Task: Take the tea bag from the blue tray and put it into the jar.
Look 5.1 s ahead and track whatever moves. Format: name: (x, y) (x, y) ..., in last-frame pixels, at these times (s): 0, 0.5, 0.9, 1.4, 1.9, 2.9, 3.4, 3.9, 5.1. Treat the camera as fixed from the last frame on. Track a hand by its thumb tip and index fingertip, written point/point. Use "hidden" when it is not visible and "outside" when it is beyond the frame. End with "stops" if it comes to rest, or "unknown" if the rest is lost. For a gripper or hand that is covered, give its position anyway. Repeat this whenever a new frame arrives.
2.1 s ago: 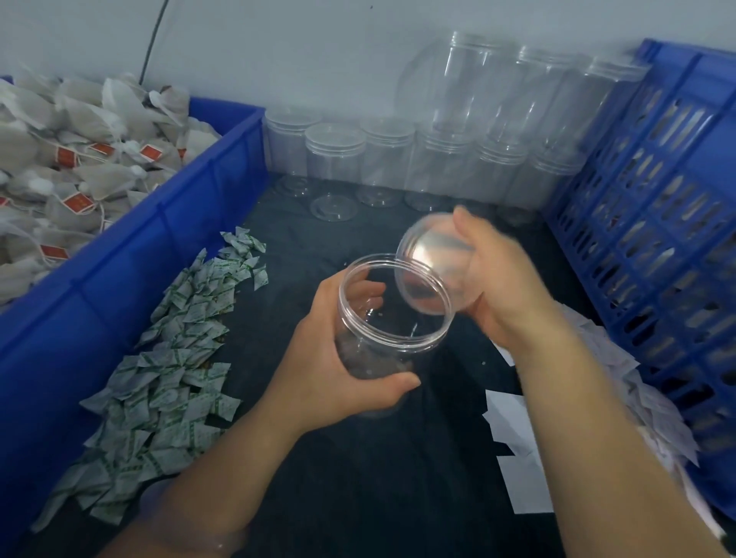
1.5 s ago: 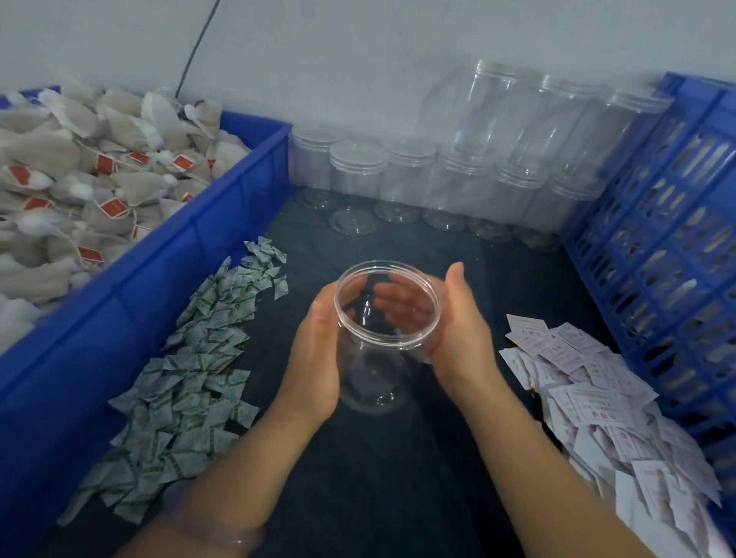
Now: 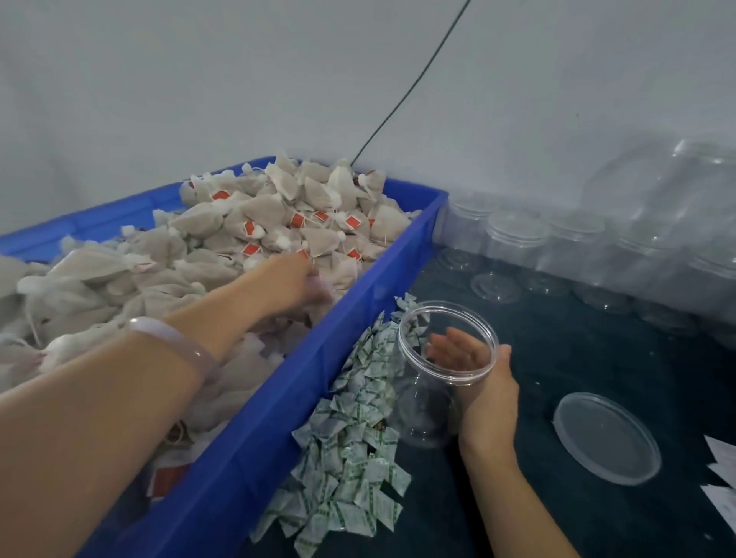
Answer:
clear plastic jar: (439, 374) (436, 373) (435, 372) (430, 372) (439, 378) (433, 375) (460, 364) (447, 366) (449, 365)
white tea bag with red tag: hidden hidden hidden (478, 351) (424, 395) (418, 394) (445, 377) (443, 372) hidden
white tea bag with red tag: hidden hidden hidden hidden hidden (454, 362) (478, 369) (468, 369) (466, 374)
left hand: (323, 291)/(309, 299) (298, 274)/(304, 224) (329, 278)/(319, 290) (410, 232)/(432, 228) (211, 282)/(162, 261) (435, 307)/(462, 270) (378, 223)/(384, 209) (397, 227)/(394, 228) (330, 248)/(330, 248)
right hand: (499, 340)/(441, 337) (496, 341)/(440, 335) (494, 342)/(439, 337) (469, 345)/(443, 342) (492, 344)/(443, 340) (491, 343)/(442, 346) (510, 338)/(470, 328) (494, 339)/(466, 328) (509, 339)/(465, 327)

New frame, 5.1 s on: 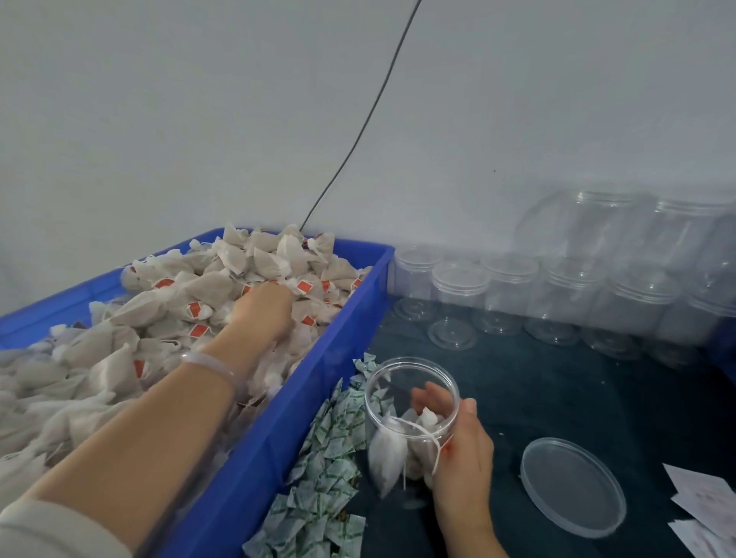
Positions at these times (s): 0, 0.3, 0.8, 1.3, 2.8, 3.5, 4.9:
clear plastic jar: (408, 431) (408, 431) (407, 429) (409, 429) (404, 437) (417, 445) outside
white tea bag with red tag: (388, 454) (385, 454) (385, 458) (386, 458) (384, 456) (390, 462) outside
white tea bag with red tag: hidden (342, 294) (399, 420) (401, 420) hidden hidden hidden
left hand: (282, 318)/(282, 318) (355, 264)/(347, 266) (391, 283)/(388, 292) (300, 346)/(299, 337) (447, 427)/(461, 418) (426, 459)/(423, 447) (510, 493)/(539, 514)
right hand: (463, 395)/(419, 388) (462, 395)/(419, 390) (459, 396)/(416, 389) (462, 395)/(416, 389) (451, 390)/(429, 428) (472, 405)/(440, 426) (583, 511)/(511, 511)

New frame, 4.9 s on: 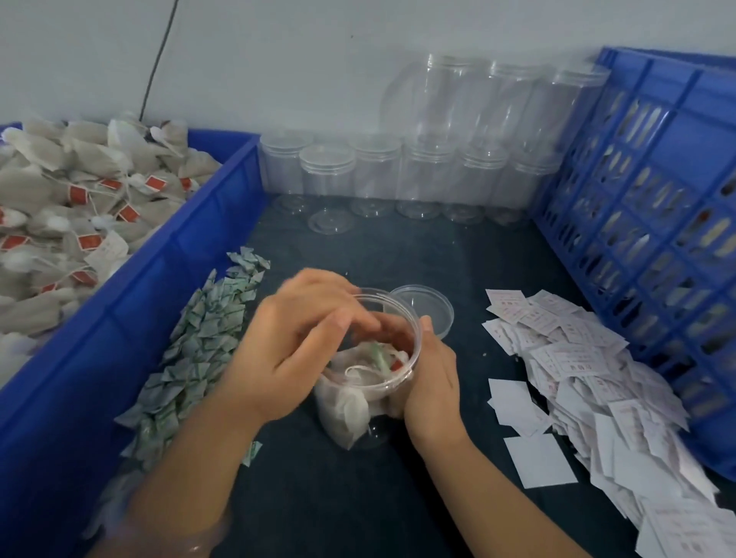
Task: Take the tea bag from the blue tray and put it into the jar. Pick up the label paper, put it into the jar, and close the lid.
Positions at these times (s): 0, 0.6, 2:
white tea bag with red tag: (348, 414) (362, 407) (358, 405)
small green and white sachet: (381, 360) (377, 347) (373, 345)
left hand: (341, 298)/(370, 314) (326, 288)/(368, 276) (323, 297)/(366, 280)
right hand: (415, 316)/(363, 330) (491, 337)/(519, 326) (564, 270)/(562, 259)

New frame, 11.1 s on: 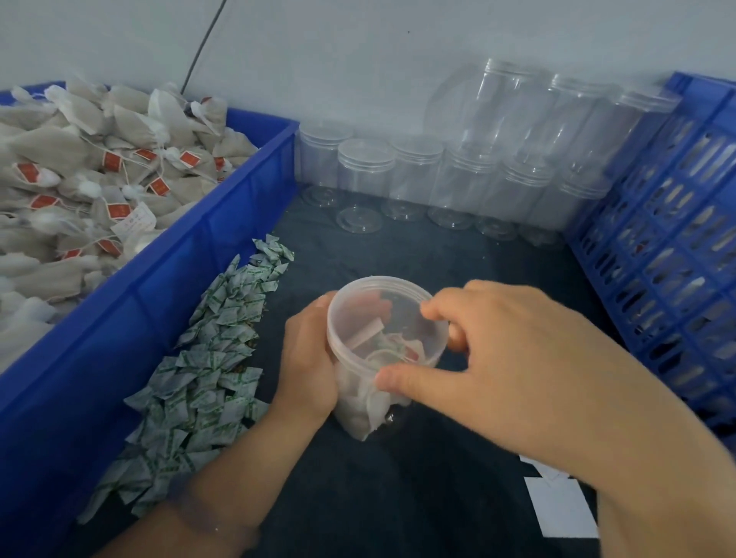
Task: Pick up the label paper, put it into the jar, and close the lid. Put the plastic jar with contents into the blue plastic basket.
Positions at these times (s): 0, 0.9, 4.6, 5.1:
clear plastic jar: (379, 362) (397, 348) hidden outside
clear round plastic lid: (386, 321) (406, 309) hidden outside
white label paper: (363, 336) (396, 322) hidden hidden
left hand: (341, 296)/(389, 315) (428, 393)/(420, 319) unknown
right hand: (359, 396)/(403, 319) (358, 334)/(366, 268) unknown

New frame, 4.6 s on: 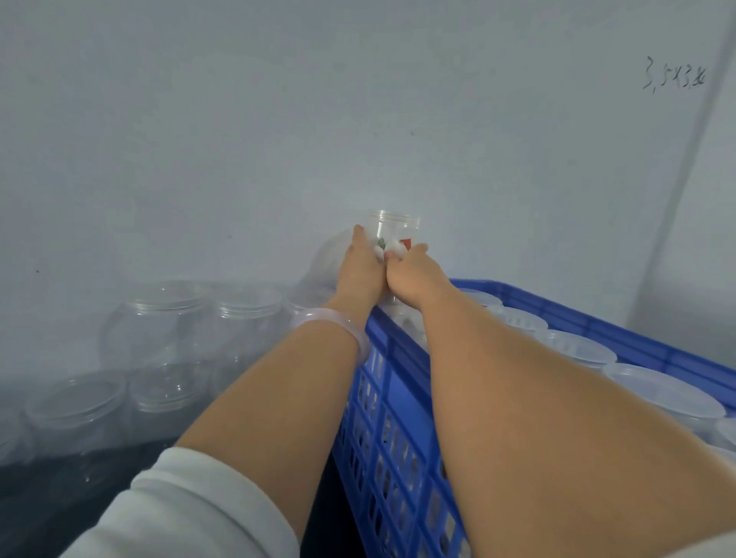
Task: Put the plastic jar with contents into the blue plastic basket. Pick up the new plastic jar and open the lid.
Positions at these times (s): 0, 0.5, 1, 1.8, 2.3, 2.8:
empty clear plastic jar with lid: (170, 331) (170, 331) (168, 332) (166, 334) (65, 439) outside

